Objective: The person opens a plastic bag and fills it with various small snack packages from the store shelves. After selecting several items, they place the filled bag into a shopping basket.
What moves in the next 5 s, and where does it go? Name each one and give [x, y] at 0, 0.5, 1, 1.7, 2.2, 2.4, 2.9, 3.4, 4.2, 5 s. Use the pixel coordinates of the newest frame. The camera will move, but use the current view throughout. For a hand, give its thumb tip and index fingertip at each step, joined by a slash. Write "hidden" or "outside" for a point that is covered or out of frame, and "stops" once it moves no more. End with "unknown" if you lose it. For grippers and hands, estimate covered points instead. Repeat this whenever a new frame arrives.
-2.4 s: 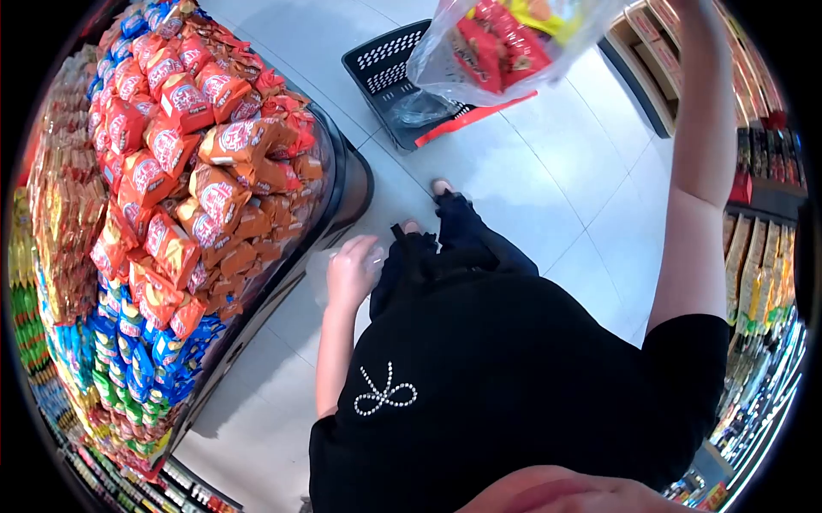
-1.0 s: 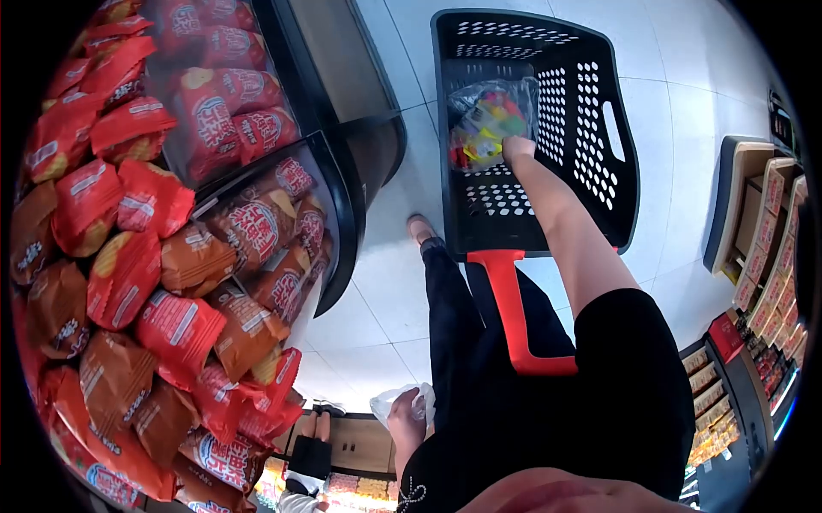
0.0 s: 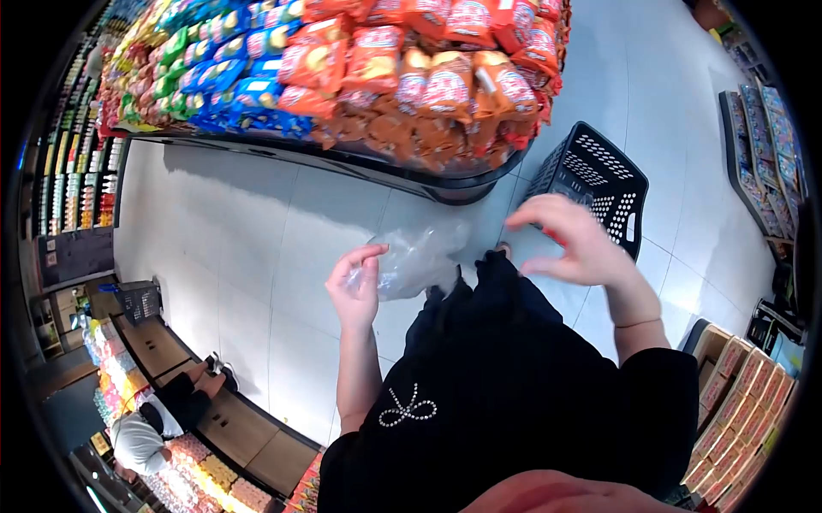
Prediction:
clear plastic bag: [414, 259] [251, 338] [204, 283] [184, 153] [151, 131] [152, 131] [149, 144] [189, 138] [157, 189] [178, 176]
left hand: [377, 255]/[378, 249] [199, 372]/[205, 344] [186, 334]/[170, 289] [177, 199]/[198, 159] [158, 175]/[162, 165] [145, 166]/[154, 152] [146, 174]/[146, 163] [174, 180]/[168, 181] [170, 159]/[174, 145] [175, 162]/[167, 150]
right hand: [522, 271]/[517, 223] [312, 324]/[299, 301] [247, 261]/[245, 252] [197, 145]/[209, 133] [158, 171]/[177, 120] [174, 218]/[164, 148] [184, 166]/[180, 159] [158, 185]/[178, 119] [161, 216]/[154, 214] [183, 207]/[183, 199]

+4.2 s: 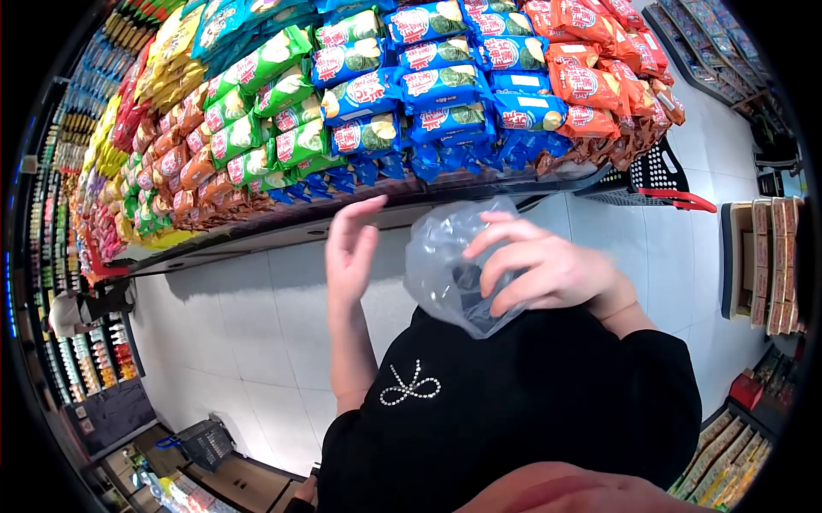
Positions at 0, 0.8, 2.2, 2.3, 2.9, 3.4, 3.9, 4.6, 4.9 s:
clear plastic bag: [460, 267] [471, 237] [505, 211] [505, 211] [502, 208] [512, 205] [498, 206] [516, 216] [522, 214]
gold and red snack packets: hidden hidden hidden hidden outside outside [495, 219] [511, 221] [514, 226]
left hand: [376, 229]/[374, 203] [383, 231]/[372, 212] [423, 223]/[426, 213] [423, 225]/[426, 216] [431, 223]/[435, 211] [435, 230]/[447, 197] [467, 245]/[491, 200] [459, 241]/[466, 190] [474, 237]/[466, 199]
right hand: [512, 302]/[508, 302] [553, 266]/[554, 255] outside outside outside [664, 4]/outside [515, 235]/[484, 202] [613, 201]/[595, 167] [585, 31]/outside

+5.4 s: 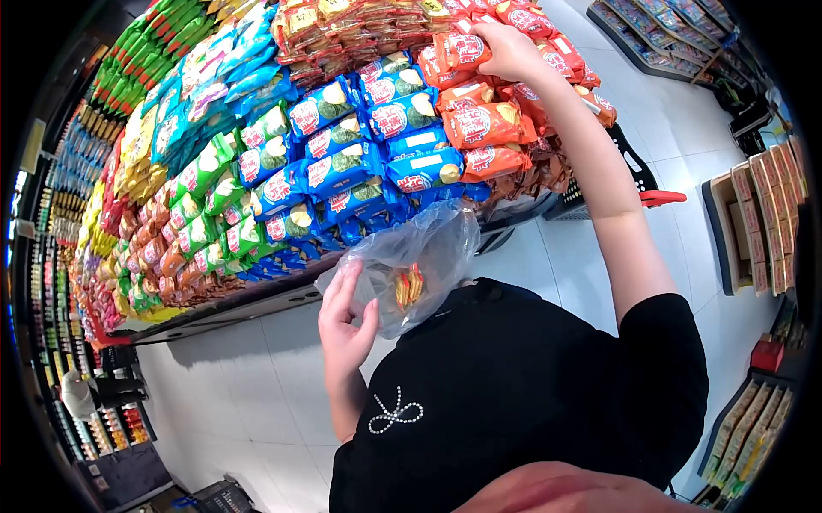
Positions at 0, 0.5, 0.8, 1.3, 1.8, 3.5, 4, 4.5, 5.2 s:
clear plastic bag: [414, 269] [423, 265] [427, 271] [462, 300] [520, 314] hidden [353, 302] [364, 310] [414, 308]
gold and red snack packets: [408, 286] [421, 283] [426, 286] [449, 315] hidden hidden [363, 312] hidden hidden
orange chip packet: [461, 51] [448, 63] [456, 65] stops
left hand: [372, 302]/[357, 264] [376, 300]/[364, 259] [380, 311]/[372, 271] [444, 328]/[459, 296] [498, 338]/[528, 317] unknown
right hand: [484, 61]/[472, 29] [478, 72]/[455, 41] [476, 107]/[468, 57] [454, 319]/[445, 309] [460, 312]/[460, 304] unknown

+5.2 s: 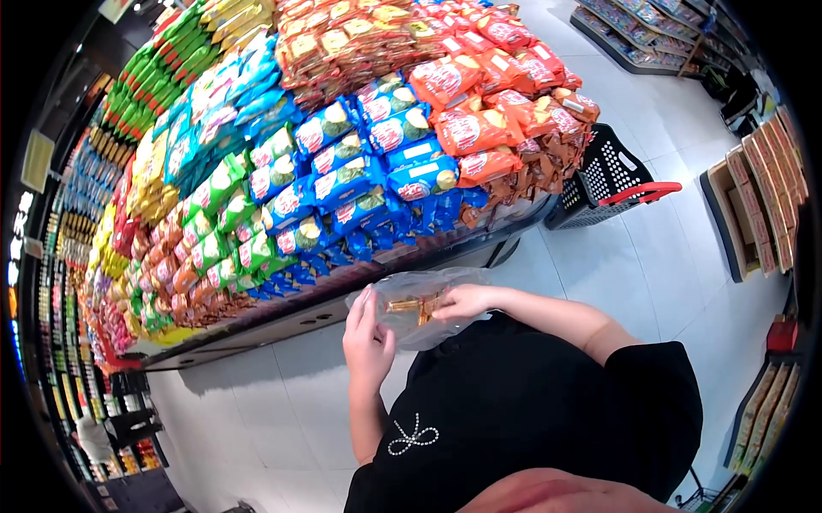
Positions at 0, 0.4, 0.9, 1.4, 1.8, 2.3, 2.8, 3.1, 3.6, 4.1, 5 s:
clear plastic bag: [421, 308] [446, 302] [530, 272] [576, 282] [555, 278] [500, 290] [447, 305] [420, 307] [416, 299] [423, 292] [395, 275]
gold and red snack packets: hidden hidden hidden hidden hidden hidden hidden [389, 2] [372, 23] [351, 50] [393, 293]
left hand: [380, 325]/[374, 289] [373, 307]/[380, 286] [451, 299]/[456, 289] [520, 292]/[518, 289] [470, 282]/[476, 266] [444, 297]/[440, 272] [392, 313]/[385, 292] [371, 322]/[363, 302] [366, 306]/[356, 285] [368, 291]/[360, 268] [358, 290]/[346, 261]
right hand: [434, 320]/[445, 320] [514, 308]/[510, 305] [591, 281]/[590, 274] [627, 290]/[625, 281] [629, 291]/[628, 286] [582, 238]/[572, 217] [362, 21]/[384, 10] [372, 12]/[394, 4] [358, 31]/[362, 18] [367, 66]/[359, 37] [442, 306]/[412, 278]

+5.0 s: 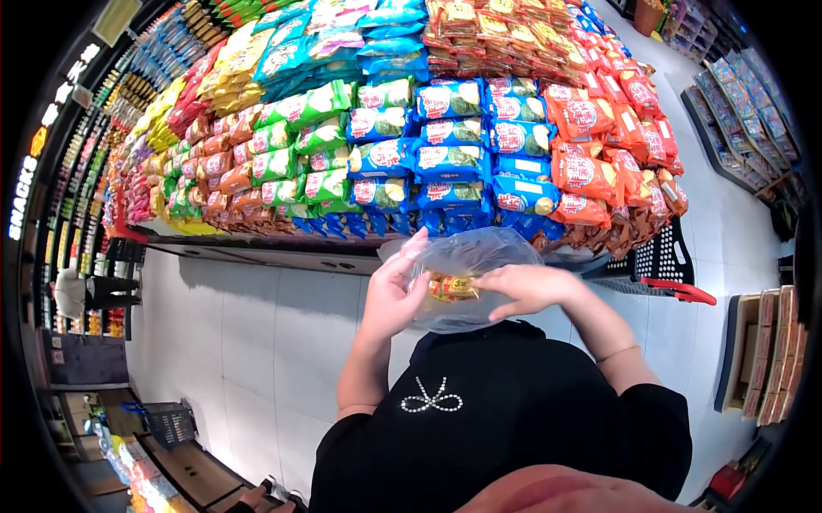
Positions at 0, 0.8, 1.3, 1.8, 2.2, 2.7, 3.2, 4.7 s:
clear plastic bag: [469, 276] [413, 280] [402, 281] [410, 286] [415, 279] [418, 263] [415, 274] [431, 251]
gold and red snack packets: [452, 287] [399, 293] [387, 292] [395, 295] [395, 288] [395, 283] [395, 279] hidden
light blue snack packets: hidden [394, 2] [371, 4] [373, 8] [364, 82] [418, 286] [436, 289] [425, 286]
left hand: [426, 274]/[428, 241] [373, 283]/[369, 254] [368, 283]/[366, 257] [369, 290]/[364, 261] [368, 278]/[367, 244] [387, 272]/[391, 234] [376, 278]/[379, 240] [395, 263]/[399, 224]
right hand: [491, 320]/[473, 280] [383, 15]/[378, 11] [336, 11]/outside [350, 14]/outside [376, 122]/[360, 52] [431, 298]/[415, 269] [451, 291]/[440, 271] [446, 288]/[435, 276]

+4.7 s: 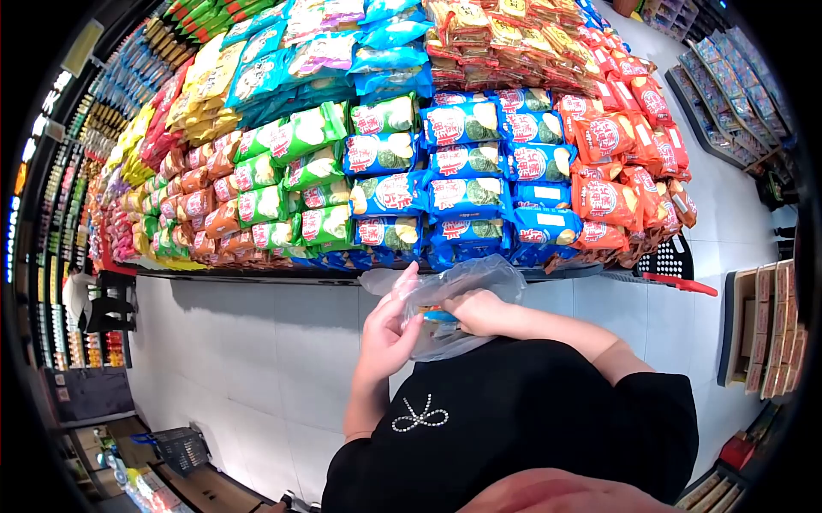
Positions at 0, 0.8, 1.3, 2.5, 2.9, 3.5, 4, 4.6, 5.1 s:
clear plastic bag: [456, 303] [477, 316] [470, 320] [442, 314] [438, 315] [439, 318] [448, 314] [470, 326] [488, 328]
light blue snack packets: [439, 318] [466, 318] [455, 328] [430, 326] [427, 326] [426, 327] hidden hidden hidden
light blue and purple snack packets: [321, 55] [321, 55] [321, 55] [321, 55] [309, 59] [298, 40] [447, 317] [442, 327] [492, 338]
left hand: [417, 317]/[419, 277] [435, 313]/[435, 278] [424, 329]/[421, 293] [405, 329]/[399, 293] [400, 331]/[392, 296] [400, 334]/[392, 296] [417, 323]/[411, 280] [431, 335]/[432, 293] [463, 345]/[482, 313]
right hand: [462, 319]/[450, 307] [525, 295]/[510, 275] [374, 29]/[367, 20] [337, 28]/[332, 24] [320, 79]/[304, 31] [315, 48]/[293, 27] [469, 324]/[448, 303] [461, 336]/[437, 317] [522, 317]/[535, 304]

